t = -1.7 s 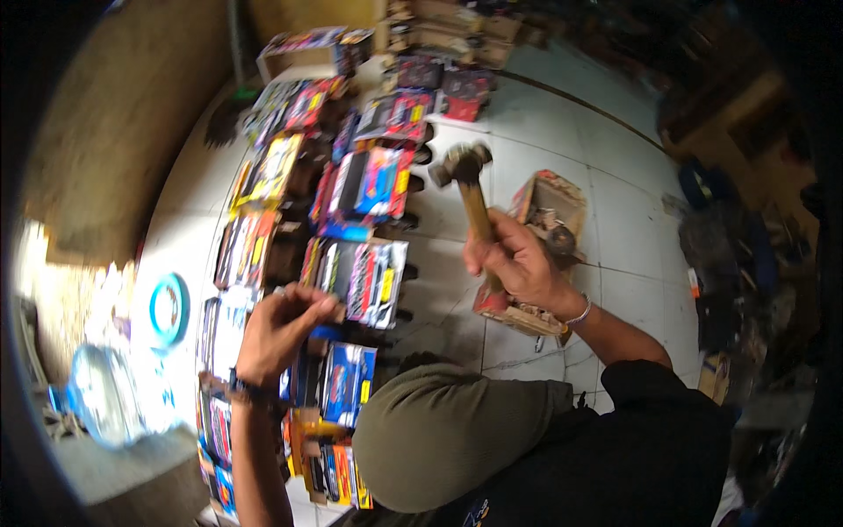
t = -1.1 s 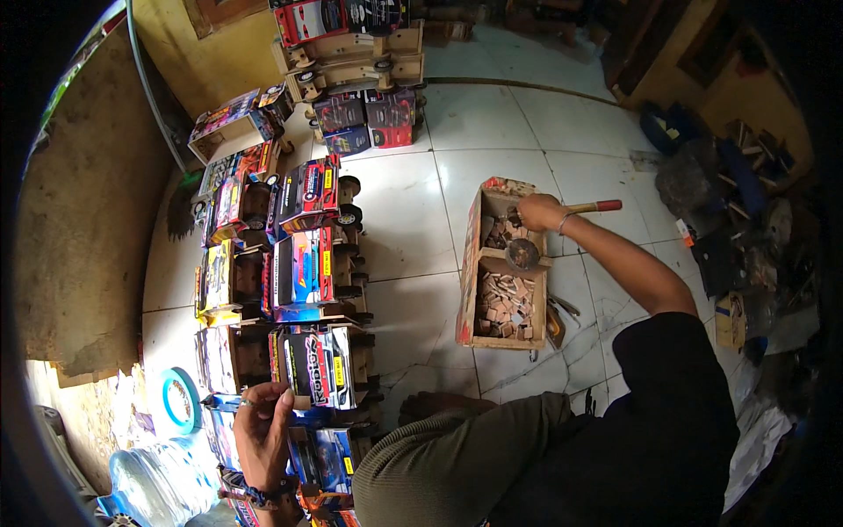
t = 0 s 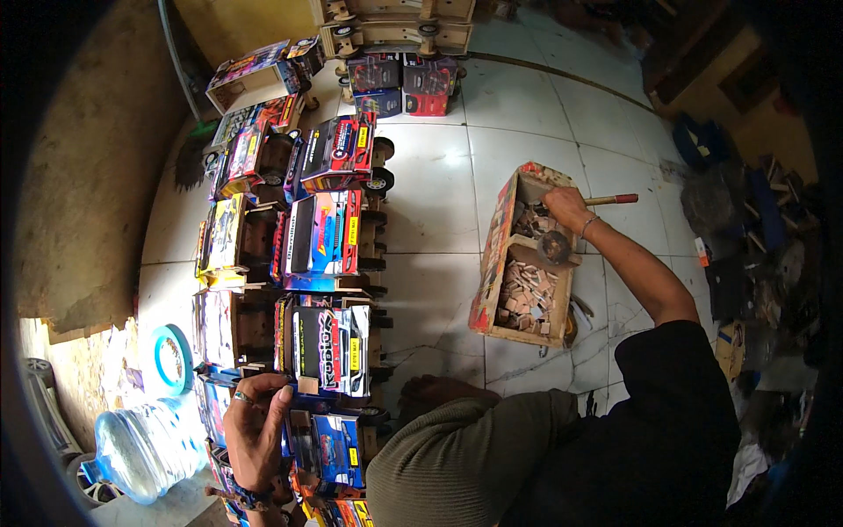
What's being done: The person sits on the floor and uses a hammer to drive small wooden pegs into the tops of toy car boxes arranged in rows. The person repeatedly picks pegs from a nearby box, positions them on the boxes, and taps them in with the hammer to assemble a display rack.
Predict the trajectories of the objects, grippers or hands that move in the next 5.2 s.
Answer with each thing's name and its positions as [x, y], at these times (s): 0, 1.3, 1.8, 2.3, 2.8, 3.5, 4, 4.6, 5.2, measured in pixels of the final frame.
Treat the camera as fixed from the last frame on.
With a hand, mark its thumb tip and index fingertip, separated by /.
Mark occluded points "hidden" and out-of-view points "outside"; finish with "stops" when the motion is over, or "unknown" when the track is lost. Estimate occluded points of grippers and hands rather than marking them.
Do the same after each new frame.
wooden-handled hammer: [587, 202] [424, 353] [509, 225] [509, 194] [445, 179] [397, 292] [394, 283] [394, 271] [399, 267]
small wooden peg: [308, 386] [313, 341] [325, 302] stops
left hand: [285, 391]/[282, 384] [296, 340]/[301, 306] [312, 300]/[312, 281] [313, 301]/[313, 291] [309, 299]/[310, 288] [309, 297]/[307, 288] [311, 297]/[310, 288] stops
right hand: [553, 207]/[550, 204] [367, 353]/[338, 324] [487, 107]/[479, 114] [487, 93]/[478, 106] [454, 230]/[433, 194] [465, 301]/[399, 280] [453, 293]/[390, 276] [449, 285]/[394, 262] [451, 281]/[399, 256]

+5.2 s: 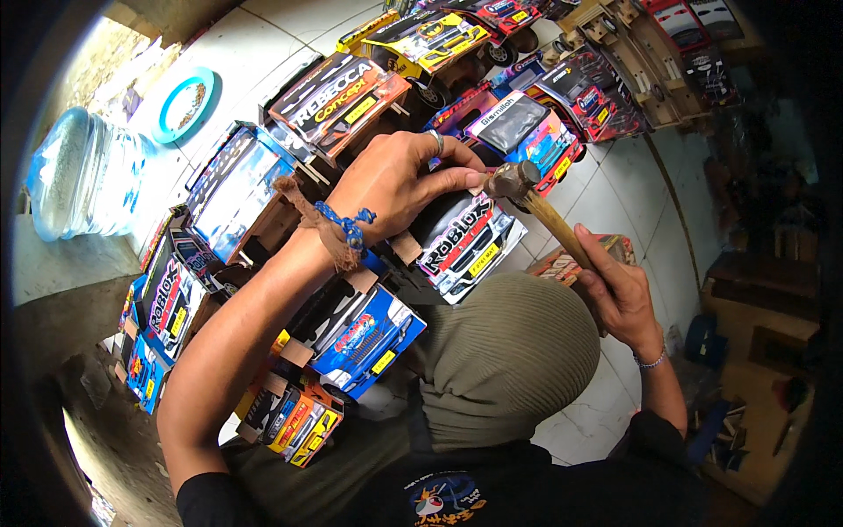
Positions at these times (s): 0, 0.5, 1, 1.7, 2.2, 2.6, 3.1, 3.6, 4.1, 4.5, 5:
wooden-handled hammer: [560, 228] [563, 225] [557, 223] [557, 234] [565, 225] [600, 220] [590, 215] [586, 202] [533, 192] [680, 279] [590, 361]
left hand: [479, 181]/[471, 167] [480, 183]/[472, 169] [478, 178]/[475, 163] [478, 180]/[476, 166] [482, 182]/[476, 168] [484, 180]/[478, 174] [485, 181]/[476, 172] [482, 180]/[479, 170] [479, 186]/[485, 174] [485, 131]/[523, 168] unknown
right hand: [579, 274]/[580, 224] [580, 269]/[579, 218] [576, 267]/[573, 218] [579, 279]/[571, 228] [588, 271]/[582, 223] [593, 274]/[593, 224] [594, 264]/[588, 215] [591, 256]/[590, 202] [515, 250]/[519, 221] [678, 275]/[666, 252] [555, 330]/[563, 325]

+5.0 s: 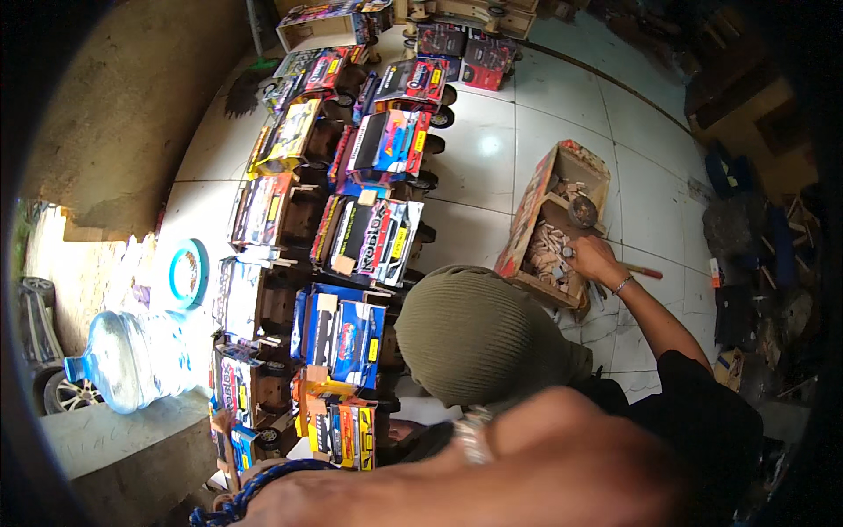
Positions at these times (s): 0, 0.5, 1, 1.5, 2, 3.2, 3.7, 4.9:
wooden-handled hammer: [614, 263] [603, 261] [602, 255] [516, 216] [513, 148] [242, 156] [227, 329] [246, 341]
small wooden peg: hidden hidden hidden [384, 229] [154, 303] [222, 403] stops
left hand: outside outside outside [389, 246]/[406, 218] [171, 310]/[174, 273] [224, 395]/[226, 381] stops
right hand: [564, 259]/[570, 250] [553, 268]/[557, 256] [564, 247]/[571, 241] [466, 245]/[456, 233] [529, 27]/[483, 14] [287, 212]/[283, 202] [259, 347]/[222, 321] [288, 332]/[234, 359]

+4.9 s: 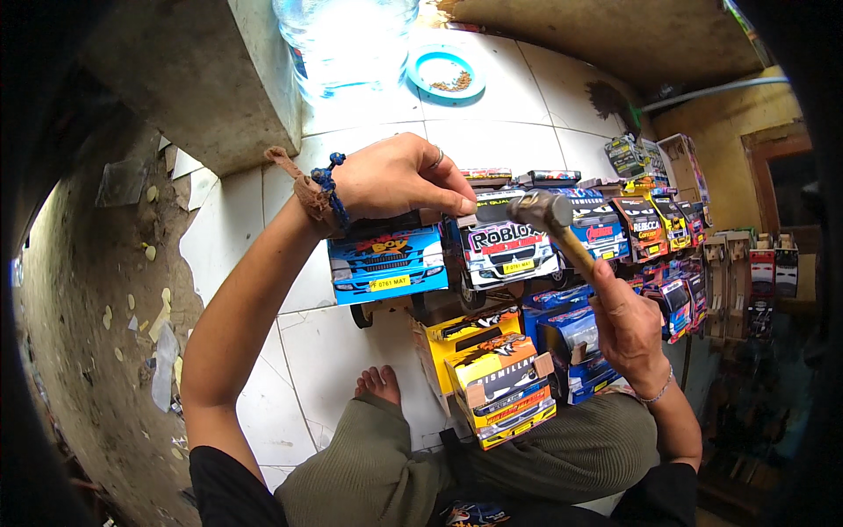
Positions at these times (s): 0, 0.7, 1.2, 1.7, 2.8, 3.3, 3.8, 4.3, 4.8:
wooden-handled hammer: [580, 257] [733, 323] [701, 439] [618, 471] [671, 455] [731, 370] [745, 393] [734, 363] [724, 324]
small wooden peg: hidden hidden hidden hidden [658, 412] [706, 365] [617, 204] [542, 212] [533, 213]
left hand: [473, 211]/[464, 205] [461, 185]/[451, 188] [501, 131]/[490, 129] [542, 160]/[519, 144] [665, 240]/[658, 225] [703, 379]/[715, 335] [626, 215]/[621, 200] [547, 211]/[537, 203] [541, 210]/[530, 202]
right hand: [589, 300]/[586, 260] [696, 337]/[713, 297] [713, 415]/[719, 407] [629, 425]/[627, 428] [657, 420]/[658, 415] [702, 384]/[715, 353] [806, 339]/[818, 306] [740, 363]/[737, 334] [719, 350]/[712, 313]

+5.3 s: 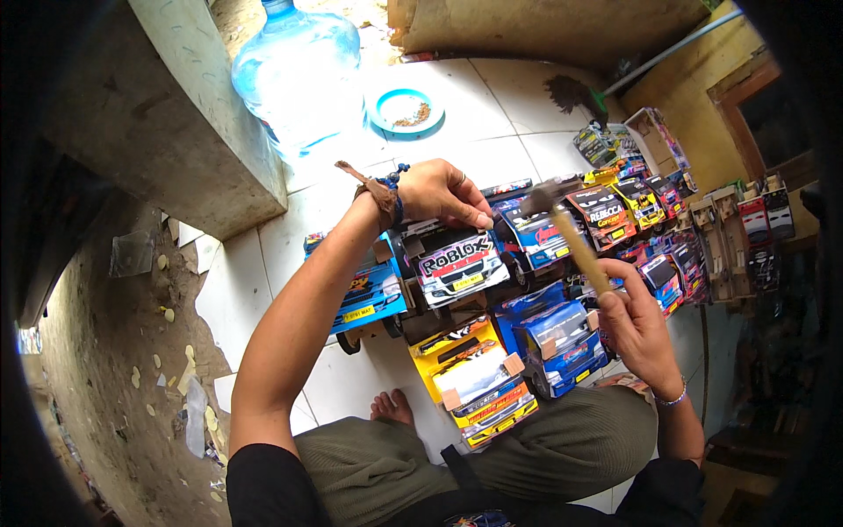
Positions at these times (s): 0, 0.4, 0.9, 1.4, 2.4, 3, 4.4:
wooden-handled hammer: [586, 263] [550, 262] [540, 259] [533, 263] [554, 257] [704, 406] [690, 399]
left hand: [491, 225]/[482, 219] [487, 221]/[481, 217] [479, 218]/[481, 212] [483, 223]/[482, 214] [483, 221]/[479, 214] [452, 202]/[452, 191] [676, 357]/[685, 327]
right hand: [603, 293]/[594, 272] [578, 306]/[569, 264] [570, 304]/[564, 254] [570, 307]/[557, 261] [589, 300]/[591, 251] [701, 375]/[699, 365] [665, 377]/[674, 365]

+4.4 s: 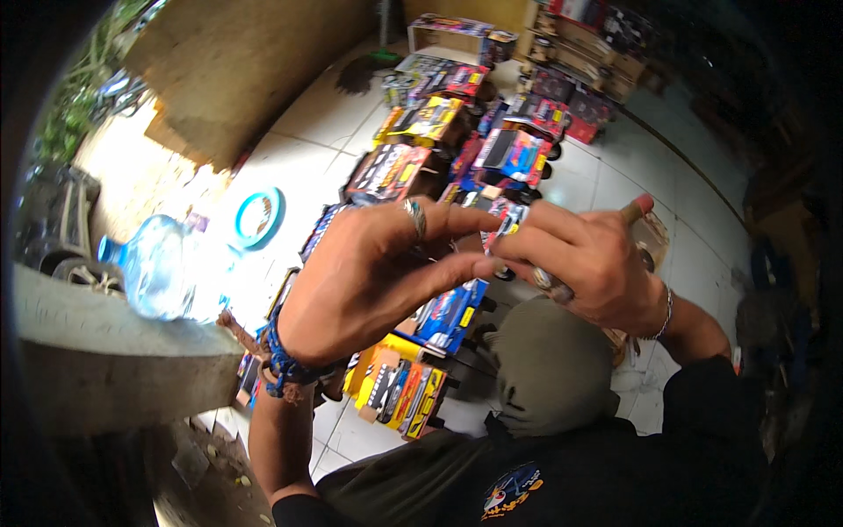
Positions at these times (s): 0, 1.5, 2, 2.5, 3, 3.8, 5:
wooden-handled hammer: [586, 257] [498, 154] [389, 221] [370, 216] [371, 213] [372, 238] [663, 262]
small wooden peg: [491, 258] [326, 252] [327, 252] [328, 250] [327, 251] [329, 251] hidden
left hand: [469, 259]/[470, 212] [322, 247]/[322, 241] [323, 246]/[324, 239] [323, 245]/[323, 238] [324, 245]/[325, 237] [324, 244]/[326, 237] [275, 267]/[273, 248]
right hand: [527, 263]/[516, 248] [512, 174]/[483, 154] [420, 239]/[387, 200] [410, 240]/[365, 207] [409, 234]/[367, 201] [412, 240]/[368, 211] [644, 246]/[640, 242]

